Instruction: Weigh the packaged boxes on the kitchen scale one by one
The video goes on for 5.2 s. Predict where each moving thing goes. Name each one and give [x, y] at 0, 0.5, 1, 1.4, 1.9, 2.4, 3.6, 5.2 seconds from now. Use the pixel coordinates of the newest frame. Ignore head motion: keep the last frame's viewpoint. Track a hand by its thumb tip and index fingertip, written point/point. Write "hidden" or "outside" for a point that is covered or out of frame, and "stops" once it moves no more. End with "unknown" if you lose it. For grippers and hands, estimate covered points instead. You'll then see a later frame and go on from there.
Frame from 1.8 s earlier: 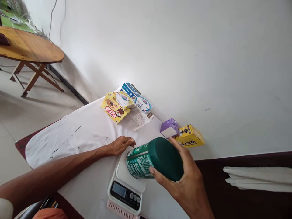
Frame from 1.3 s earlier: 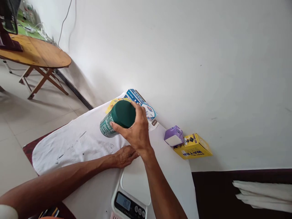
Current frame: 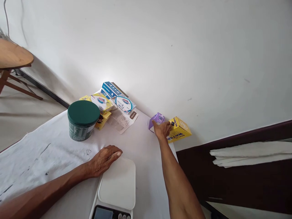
purple tissue pack: [156, 122] [155, 132] [136, 196] [144, 152] [110, 134] stops
yellow WATER box: [179, 130] [179, 130] [179, 130] [179, 130] [179, 130] [176, 131] [159, 197] [60, 164]
left hand: [120, 151]/[124, 157] [120, 151]/[123, 157] [118, 150]/[122, 153] [119, 155]/[123, 158] [123, 161]/[126, 165] [124, 160]/[127, 161] [122, 153]/[123, 160] unknown
right hand: [153, 121]/[165, 122] [160, 140]/[164, 137] [138, 210]/[147, 178] [145, 162]/[156, 144] [115, 139]/[116, 125] [166, 134]/[190, 135] [162, 212]/[180, 174] [60, 173]/[87, 135]

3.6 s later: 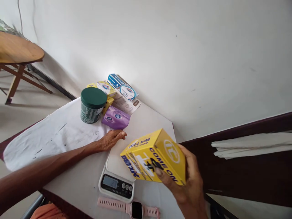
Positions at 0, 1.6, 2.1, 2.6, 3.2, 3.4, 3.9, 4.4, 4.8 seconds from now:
yellow WATER box: [154, 158] [80, 128] [83, 128] [99, 128] [144, 152] [144, 150] [166, 143] [157, 105] [154, 103]
right hand: [156, 166]/[174, 145] [79, 136]/[98, 111] [90, 146]/[114, 112] [100, 141]/[125, 112] [144, 161]/[166, 139] [142, 165]/[170, 141] [159, 149]/[167, 142] [151, 107]/[162, 110] [146, 104]/[159, 108]

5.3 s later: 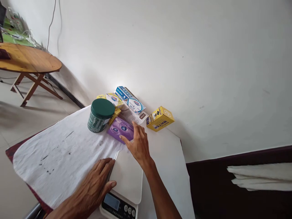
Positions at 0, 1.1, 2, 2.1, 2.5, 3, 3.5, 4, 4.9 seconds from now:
green lidded canister: [101, 115] [101, 115] [101, 115] [101, 115] [101, 115] [101, 115] [101, 114] [106, 114] [148, 173]
purple tissue pack: [121, 130] [141, 177] [178, 138] [176, 134] [168, 126] [162, 129] stops
left hand: [115, 180]/[118, 163] [111, 178]/[115, 162] [111, 175]/[115, 159] [111, 174]/[114, 159] [109, 176]/[113, 158] [113, 177]/[117, 160] [114, 178]/[117, 161] [114, 180]/[117, 163] [111, 176]/[117, 160]
right hand: [122, 135]/[130, 122] [146, 192]/[162, 163] [176, 140]/[184, 146] [173, 136]/[181, 141] [164, 126]/[172, 131] [162, 128]/[172, 129] [91, 114]/[113, 105] [99, 114]/[121, 103] [142, 184]/[173, 159]

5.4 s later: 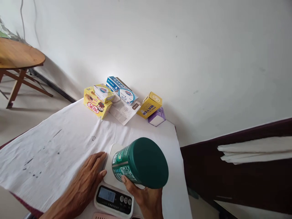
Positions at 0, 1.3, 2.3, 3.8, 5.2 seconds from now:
green lidded canister: [139, 163] [175, 122] stops
small yellow and white soap box: [104, 92] [104, 92] [106, 95] [167, 146] [169, 139]
left hand: [104, 170]/[109, 155] [104, 169]/[108, 154] [102, 174]/[106, 157] [103, 166]/[105, 154] [100, 168]/[104, 152]
right hand: [123, 177]/[131, 171] [170, 124]/[182, 124] [103, 99]/[110, 89] [166, 150]/[172, 150] [123, 98]/[131, 93]

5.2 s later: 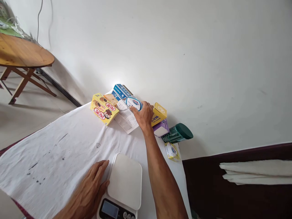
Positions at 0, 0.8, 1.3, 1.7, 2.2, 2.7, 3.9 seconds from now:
white and blue soap pack: [134, 103] [128, 180] [143, 174] [181, 152] [177, 149] [179, 152] [179, 152]
white Super Meal box: [126, 118] [126, 118] [126, 118] [126, 118] [126, 118] [131, 116] [148, 181]
right hand: [131, 107]/[139, 102] [130, 192]/[140, 170] [149, 187]/[156, 173] [179, 155]/[187, 157] [166, 144]/[184, 143] [131, 120]/[141, 116] [153, 208]/[159, 175]

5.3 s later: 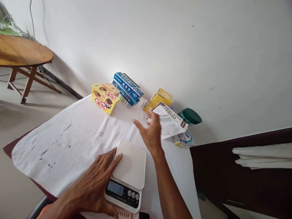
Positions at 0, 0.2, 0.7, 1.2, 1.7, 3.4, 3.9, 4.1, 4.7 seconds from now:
yellow chocolate cookie box: [105, 99] [104, 100] [123, 103] [150, 143] [147, 140] [177, 144] stops
small orange carton: [112, 89] [112, 89] [112, 89] [112, 89] [112, 89] [108, 95] [113, 100] [133, 116] [146, 147]
white digital kitchen scale: [126, 176] [124, 177] [127, 170] [131, 161] [130, 156] stops
left hand: [119, 215]/[121, 155] [118, 212]/[121, 155] [115, 201]/[120, 153] [119, 175]/[123, 147] [123, 170]/[123, 144] [124, 171]/[122, 141] [122, 170]/[125, 142] [124, 169]/[124, 141] [126, 169]/[124, 142]
right hand: [135, 119]/[146, 110] [105, 106]/[115, 101] [127, 115]/[135, 108] [155, 156]/[160, 147] [151, 154]/[159, 141] [104, 96]/[119, 88] [110, 99]/[120, 94] [130, 118]/[142, 110] [144, 152]/[158, 138]

